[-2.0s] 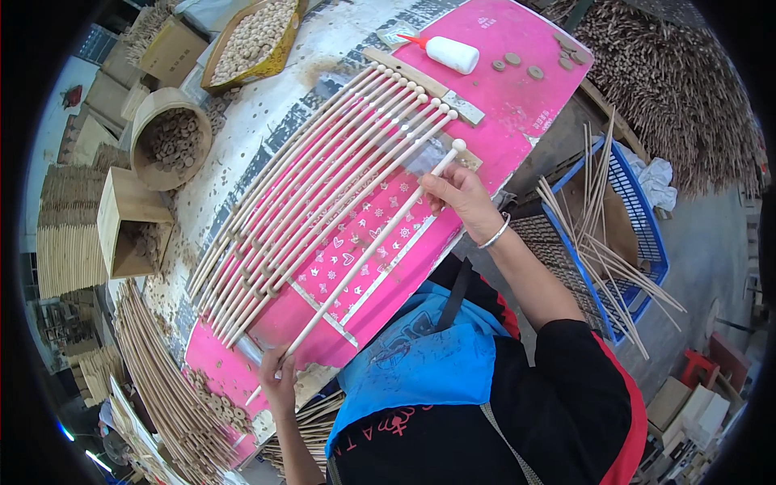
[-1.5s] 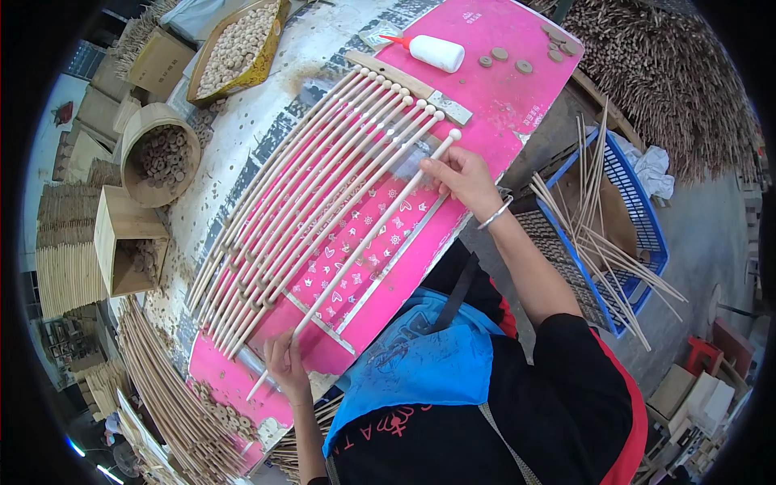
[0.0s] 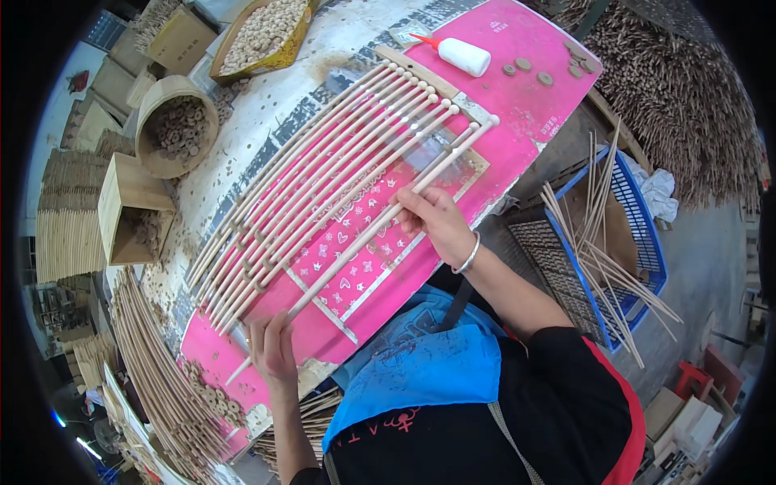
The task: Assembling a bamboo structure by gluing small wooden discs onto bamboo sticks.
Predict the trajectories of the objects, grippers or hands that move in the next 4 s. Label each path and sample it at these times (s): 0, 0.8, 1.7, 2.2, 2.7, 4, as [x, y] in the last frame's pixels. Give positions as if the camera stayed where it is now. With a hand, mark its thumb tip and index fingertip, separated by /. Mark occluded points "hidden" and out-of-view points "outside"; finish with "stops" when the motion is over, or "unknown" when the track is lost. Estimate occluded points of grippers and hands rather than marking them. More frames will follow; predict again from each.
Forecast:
ball-tipped bamboo stick: [361, 240] [352, 264] [352, 263] [349, 229] [357, 220] [349, 227]
left hand: [287, 326]/[280, 312] [323, 314]/[315, 286] [322, 305]/[320, 289] [334, 248]/[335, 233] [348, 247]/[344, 223] [306, 245]/[308, 229]
right hand: [401, 193]/[387, 200] [379, 232]/[367, 222] [428, 191]/[415, 188] [467, 147]/[464, 152] [470, 160]/[467, 157] [459, 175]/[455, 164]

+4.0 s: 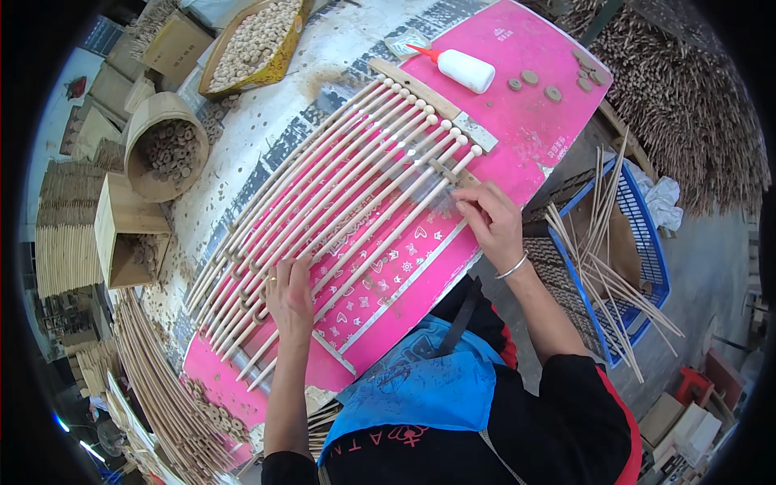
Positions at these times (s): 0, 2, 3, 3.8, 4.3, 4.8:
ball-tipped bamboo stick: [331, 239] [373, 276] [384, 278] [388, 275] [386, 271] [378, 279]
left hand: [304, 272]/[306, 257] [335, 338]/[337, 315] [360, 310]/[365, 289] [364, 306]/[367, 283] [336, 297]/[330, 273] [277, 288]/[275, 275]
right hand: [463, 206]/[460, 194] [438, 218]/[423, 208] [470, 200]/[478, 192] [470, 200]/[468, 186] [480, 200]/[479, 182] [451, 226]/[446, 217]

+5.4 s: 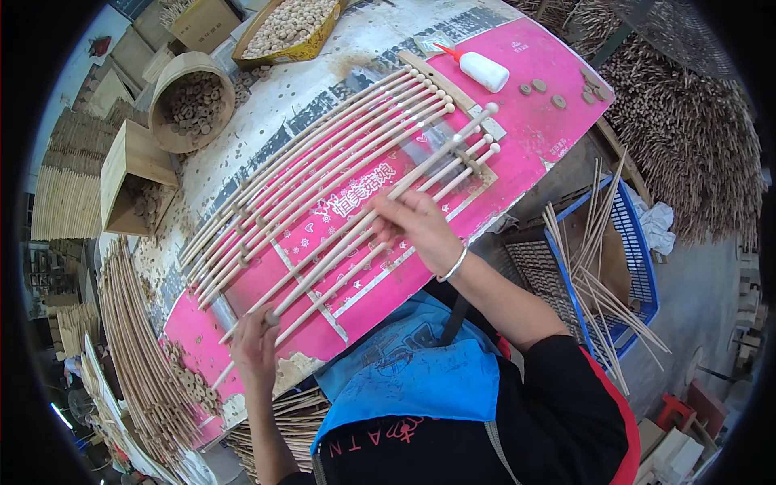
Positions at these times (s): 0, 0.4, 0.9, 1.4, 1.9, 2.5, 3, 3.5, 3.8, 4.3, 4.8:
ball-tipped bamboo stick: [352, 236] [343, 257] [347, 262] [346, 268] [349, 249] [349, 212] [345, 220] stops
ball-tipped bamboo stick: [309, 198] [309, 198] [309, 198] [309, 198] [309, 198] [309, 198] [309, 198] [330, 238] [342, 231] [327, 254] [336, 249]
left hand: [276, 326]/[268, 305] [327, 284]/[308, 240] [318, 305]/[316, 278] [318, 302]/[321, 279] [323, 274]/[327, 253] [345, 213]/[350, 196] [308, 220]/[315, 194] [288, 278]/[292, 248] [267, 318]/[259, 292] [310, 289]/[297, 248] [311, 281]/[296, 238]
right hand: [375, 204]/[363, 214] [337, 266]/[327, 255] [405, 196]/[395, 187] [422, 201]/[417, 198] [443, 183]/[439, 186] [488, 170]/[479, 169] [481, 178]/[473, 177] [377, 185]/[363, 197] [390, 172]/[376, 187] [336, 230]/[327, 244] [351, 231]/[339, 221]

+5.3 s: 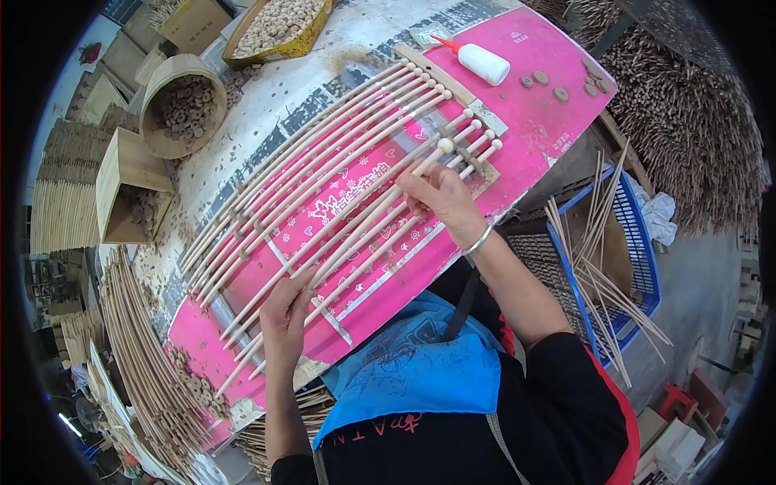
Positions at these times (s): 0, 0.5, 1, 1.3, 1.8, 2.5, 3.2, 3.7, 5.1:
ball-tipped bamboo stick: [332, 259] [341, 249] [340, 198] [341, 203] [324, 212] stops
ball-tipped bamboo stick: [310, 189] [310, 189] [310, 189] [310, 189] [318, 193] [337, 221] [333, 249] [329, 258] [326, 197]
left hand: [310, 293]/[310, 271] [316, 275]/[319, 254] [333, 200]/[339, 184] [341, 200]/[346, 185] [309, 206]/[317, 184] [266, 300]/[251, 271] [309, 273]/[290, 230] [300, 291]/[300, 267] [327, 189]/[332, 176]
right hand: [399, 182]/[391, 176] [422, 174]/[413, 174] [470, 137]/[464, 145] [480, 143]/[469, 147] [469, 161]/[460, 164] [384, 168]/[367, 184] [331, 241]/[320, 236] [387, 192]/[375, 186] [459, 146]/[452, 146]

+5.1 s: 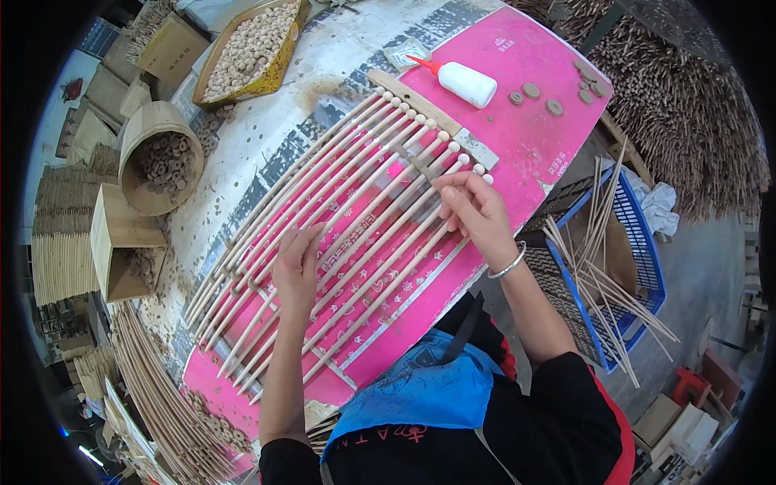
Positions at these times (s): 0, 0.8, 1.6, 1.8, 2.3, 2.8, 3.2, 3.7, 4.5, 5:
ball-tipped bamboo stick: [318, 236] [314, 244] [302, 237] stops
ball-tipped bamboo stick: [306, 223] [306, 223] [335, 270] [329, 278] [335, 305] [323, 321] [322, 316] [326, 305] [317, 237] [304, 235]
left hand: [315, 242]/[319, 227] [292, 245]/[298, 221] [273, 369]/[266, 354] [281, 360]/[276, 348] [323, 341]/[308, 311] [315, 351]/[313, 335] [314, 347]/[312, 332] [322, 325]/[322, 309] [335, 231]/[337, 214] [271, 252]/[274, 232]
right hand: [447, 190]/[440, 187] [418, 212]/[407, 209] [384, 222]/[369, 237] [372, 243]/[358, 255] [332, 326]/[320, 308] [367, 267]/[355, 257] [379, 269]/[367, 254] [395, 240]/[393, 240] [442, 200]/[430, 196] [429, 218]/[417, 218]

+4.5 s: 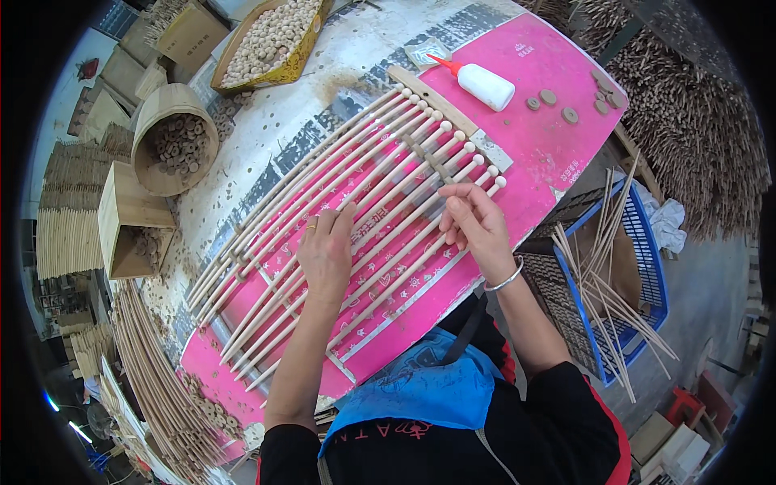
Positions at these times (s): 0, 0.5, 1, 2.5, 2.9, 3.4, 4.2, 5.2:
ball-tipped bamboo stick: [306, 210] [301, 211] [323, 273] [367, 301] [396, 304] [401, 292] [404, 293] [378, 321]
ball-tipped bamboo stick: hidden hidden [295, 195] [295, 195] [295, 195] [295, 195] [295, 195] [336, 256]
left hand: [347, 223]/[350, 206] [280, 239]/[285, 220] [274, 322]/[269, 300] [342, 334]/[340, 313] [383, 325]/[387, 307] [398, 303]/[400, 288] [298, 252]/[288, 228] [262, 360]/[250, 342]
right hand: [455, 198]/[443, 194] [441, 215]/[429, 215] [362, 222]/[345, 233] [434, 239]/[423, 238] [481, 238]/[476, 241] [492, 232]/[502, 220] [502, 231]/[505, 219] [373, 217]/[364, 233]

